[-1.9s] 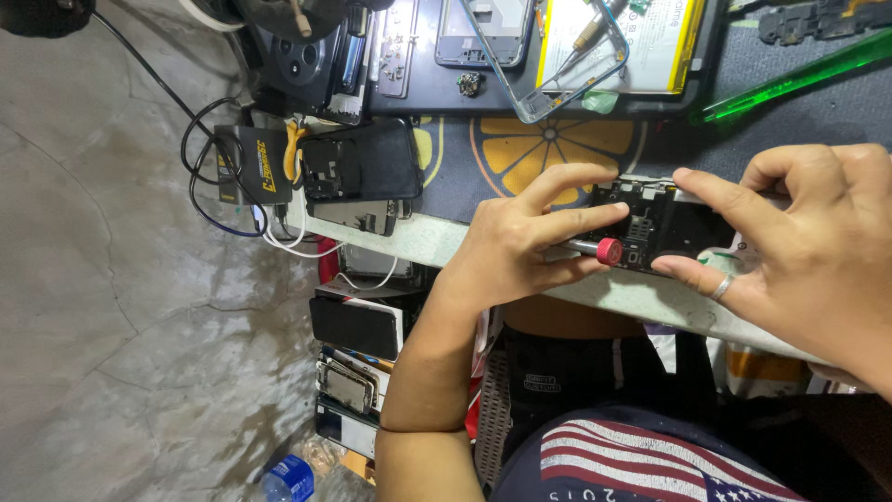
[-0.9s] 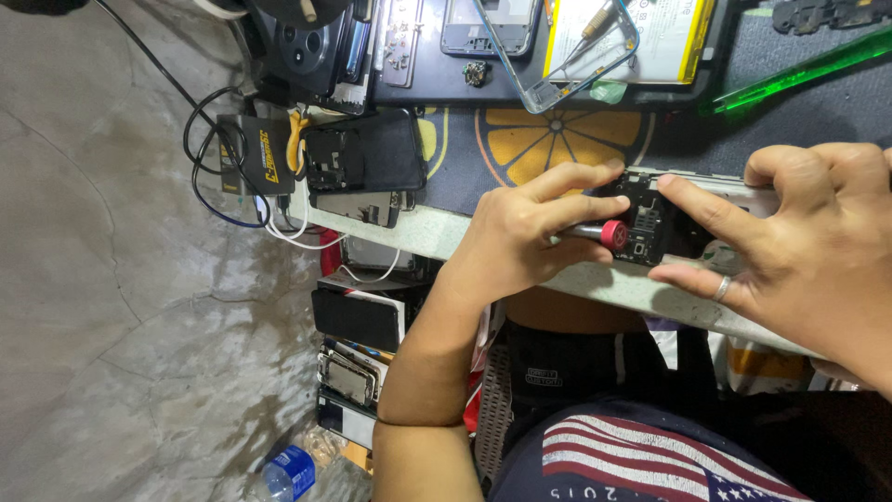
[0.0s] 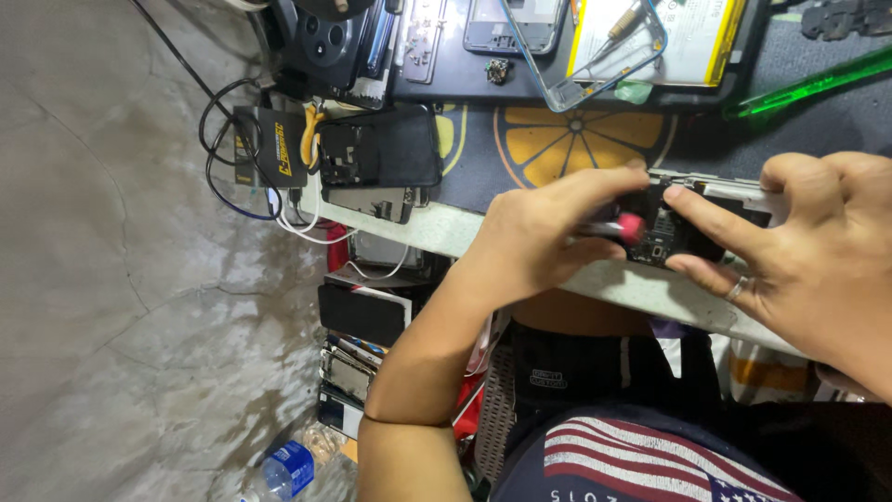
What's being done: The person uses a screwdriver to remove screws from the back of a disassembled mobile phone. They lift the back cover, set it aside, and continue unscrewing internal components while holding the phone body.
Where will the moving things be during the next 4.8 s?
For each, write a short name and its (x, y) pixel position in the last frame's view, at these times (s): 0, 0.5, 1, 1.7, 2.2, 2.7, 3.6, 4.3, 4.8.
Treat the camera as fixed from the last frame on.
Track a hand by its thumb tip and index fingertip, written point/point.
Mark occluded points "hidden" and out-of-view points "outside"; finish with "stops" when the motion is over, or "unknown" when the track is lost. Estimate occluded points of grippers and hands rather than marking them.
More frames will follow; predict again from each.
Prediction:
opened black phone body: (746, 231) (730, 227) (733, 223) (728, 221) (727, 223) (728, 221) (741, 215) (751, 211) (778, 228)
red-capped precision screwdriver: (580, 229) (565, 219) (586, 216) (576, 213) (576, 213) (584, 198) (588, 202) (592, 201) (641, 204)
left hand: (623, 252)/(640, 172) (613, 251)/(628, 173) (614, 247)/(631, 161) (612, 252)/(633, 154) (609, 251)/(633, 157) (619, 244)/(635, 158) (617, 242)/(646, 151) (633, 232)/(654, 161) (656, 246)/(676, 169)
right hand: (681, 255)/(681, 189) (680, 259)/(683, 190) (682, 254)/(684, 187) (679, 265)/(710, 170) (676, 262)/(710, 166) (679, 260)/(703, 168) (682, 249)/(685, 171) (684, 252)/(696, 170) (723, 264)/(732, 195)

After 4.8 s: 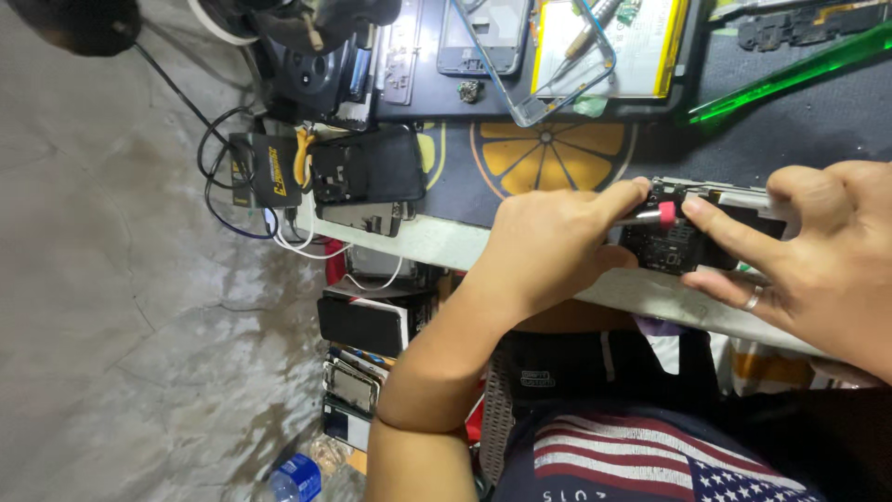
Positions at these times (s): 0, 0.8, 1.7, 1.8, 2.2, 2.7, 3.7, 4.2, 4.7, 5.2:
opened black phone body: (746, 238) (766, 243) (750, 242) (749, 237) (752, 242) (757, 251) (753, 247) (768, 249) (793, 248) (797, 241)
red-capped precision screwdriver: (615, 220) (603, 218) (572, 295) (582, 307) (632, 306) (610, 301) (621, 278) (625, 289) (506, 459) (531, 375)
left hand: (632, 260)/(644, 187) (639, 259)/(648, 181) (578, 276)/(617, 249) (596, 282)/(622, 253) (627, 278)/(636, 244) (616, 265)/(635, 229) (620, 252)/(648, 206) (625, 264)/(646, 225) (582, 358)/(594, 334) (552, 361)/(558, 334)
right hand: (700, 274)/(702, 208) (699, 284)/(704, 198) (695, 265)/(683, 215) (695, 263)/(683, 213) (696, 272)/(669, 234) (692, 268)/(681, 210) (686, 263)/(680, 200) (695, 268)/(685, 214) (714, 273)/(674, 222) (723, 288)/(674, 223)

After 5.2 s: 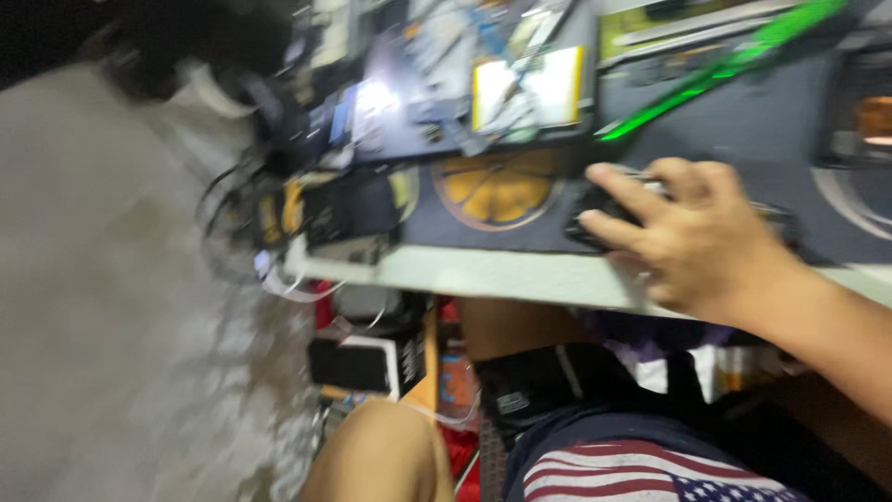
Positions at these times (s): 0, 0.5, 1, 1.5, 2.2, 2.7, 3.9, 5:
red-capped precision screwdriver: (490, 358) (507, 280) (522, 207) (528, 202) stops
blue hollow phone frame: (467, 72) (467, 72) (467, 72) (467, 72) (492, 121) (555, 201) (568, 221) (575, 225)
left hand: (503, 346)/(505, 318) (505, 333)/(500, 302) (523, 215)/(523, 192) (476, 165)/(461, 135) (482, 194)/(486, 178) (530, 303)/(537, 283) (506, 202)/(488, 159) (514, 201)/(519, 185)
right hand: (639, 270)/(590, 218) (612, 260)/(578, 217) (614, 257)/(588, 214) (610, 260)/(589, 218) (598, 258)/(594, 215) (600, 244)/(617, 218) (607, 229)/(630, 226) (610, 229)/(635, 227)

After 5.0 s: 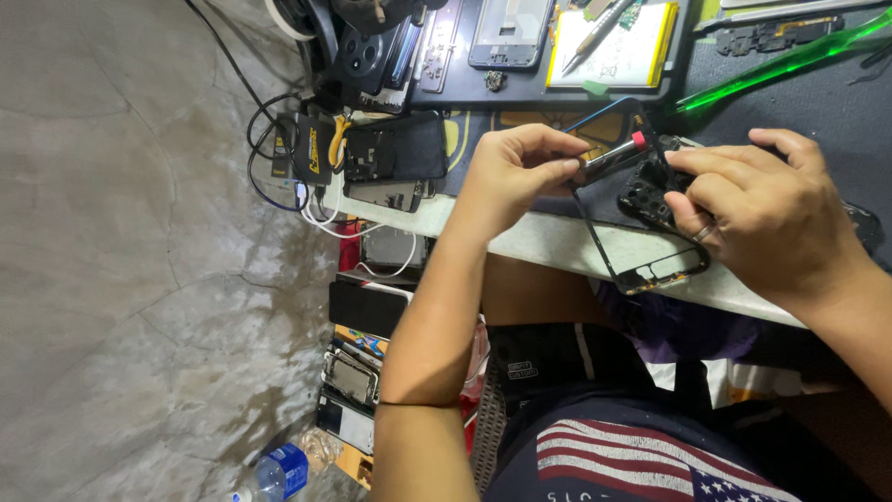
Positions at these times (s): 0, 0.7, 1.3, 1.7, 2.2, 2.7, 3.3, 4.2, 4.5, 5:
blue hollow phone frame: (636, 195) (633, 199) (631, 187) (550, 211) (622, 175) (628, 191) (635, 204) (637, 210) (633, 207) (638, 199)
black SIM card tray: hidden (565, 166) (536, 164) (517, 163) stops
left hand: (576, 162)/(583, 146) (553, 170)/(560, 145) (551, 164)/(544, 165) (580, 222)/(562, 246) (686, 162)/(672, 177) (526, 183)/(527, 140) (556, 177)/(556, 150) (552, 180)/(550, 150) (553, 182)/(542, 152) (554, 181)/(540, 154)
right hand: (674, 202)/(702, 204) (676, 205)/(701, 207) (677, 198)/(702, 195) (667, 249)/(708, 213) (677, 223)/(690, 195) (680, 204)/(711, 211) (679, 211)/(709, 218) (686, 227)/(710, 220) (688, 227)/(717, 227) (689, 210)/(713, 213)

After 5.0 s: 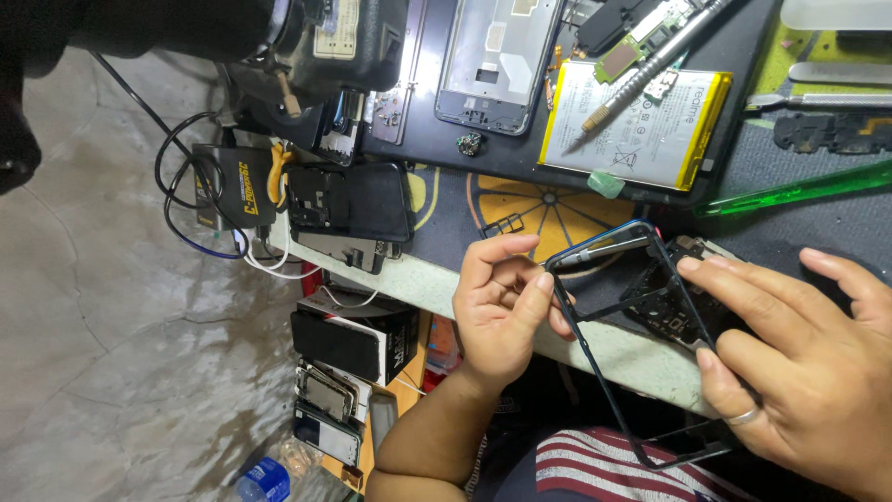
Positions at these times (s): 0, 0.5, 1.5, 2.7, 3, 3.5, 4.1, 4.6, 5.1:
opened black phone body: (767, 321) (767, 321) (764, 340) (758, 341) (772, 350) (779, 355) (773, 348) (764, 345) (763, 345)
red-capped precision screwdriver: (592, 254) (592, 254) (592, 254) (592, 254) (592, 254) (592, 254) (592, 254) (581, 262) (433, 164)
blue hollow phone frame: (644, 344) (640, 336) (591, 125) (621, 160) stops
left hand: (544, 279)/(528, 240) (560, 294)/(552, 240) (469, 129)/(419, 68) (636, 364)/(621, 364) (633, 359)/(627, 358) (636, 363)/(633, 361) (642, 353)/(633, 357) (562, 292)/(570, 283) (483, 195)/(432, 150)
right hand: (701, 349)/(728, 355) (695, 349)/(720, 361) (670, 377)/(679, 345) (689, 372)/(670, 342) (684, 370)/(663, 339) (675, 367)/(666, 344) (672, 363)/(666, 343) (649, 366)/(670, 348) (650, 366)/(678, 351)

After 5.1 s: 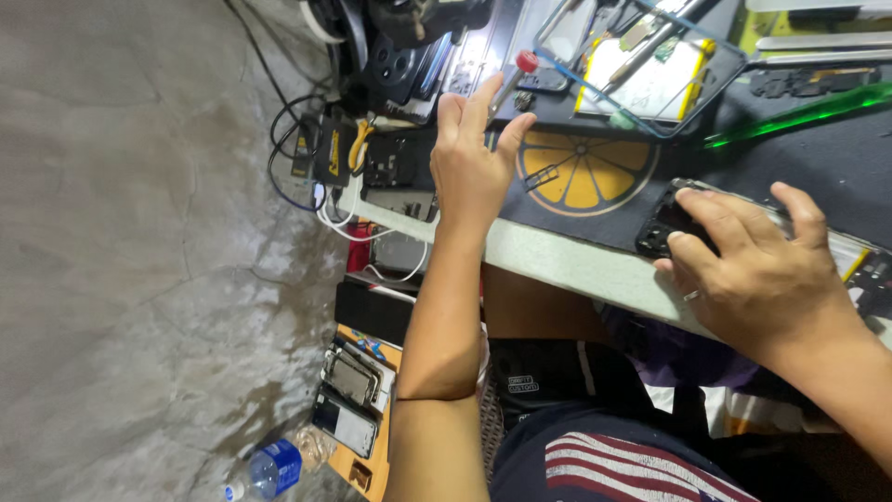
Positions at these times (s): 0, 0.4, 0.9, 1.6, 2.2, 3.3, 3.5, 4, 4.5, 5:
opened black phone body: (767, 254) (773, 253) (756, 250) (749, 247) (740, 241) stops
red-capped precision screwdriver: (492, 107) (513, 122) (587, 201) (607, 215) (601, 197) (610, 215) (609, 219) (591, 238) (572, 235) (580, 224)
small magnet covered with screws: (524, 100) hidden hidden (605, 188) (600, 170) (603, 174) (601, 175) stops
left hand: (531, 117)/(497, 78) (539, 114)/(523, 100) (587, 204)/(595, 180) (595, 195)/(600, 180) (581, 186)/(594, 163) (592, 192)/(607, 166) (588, 198)/(607, 173) (586, 217)/(605, 203) (564, 222)/(590, 203) (587, 223)/(596, 201)

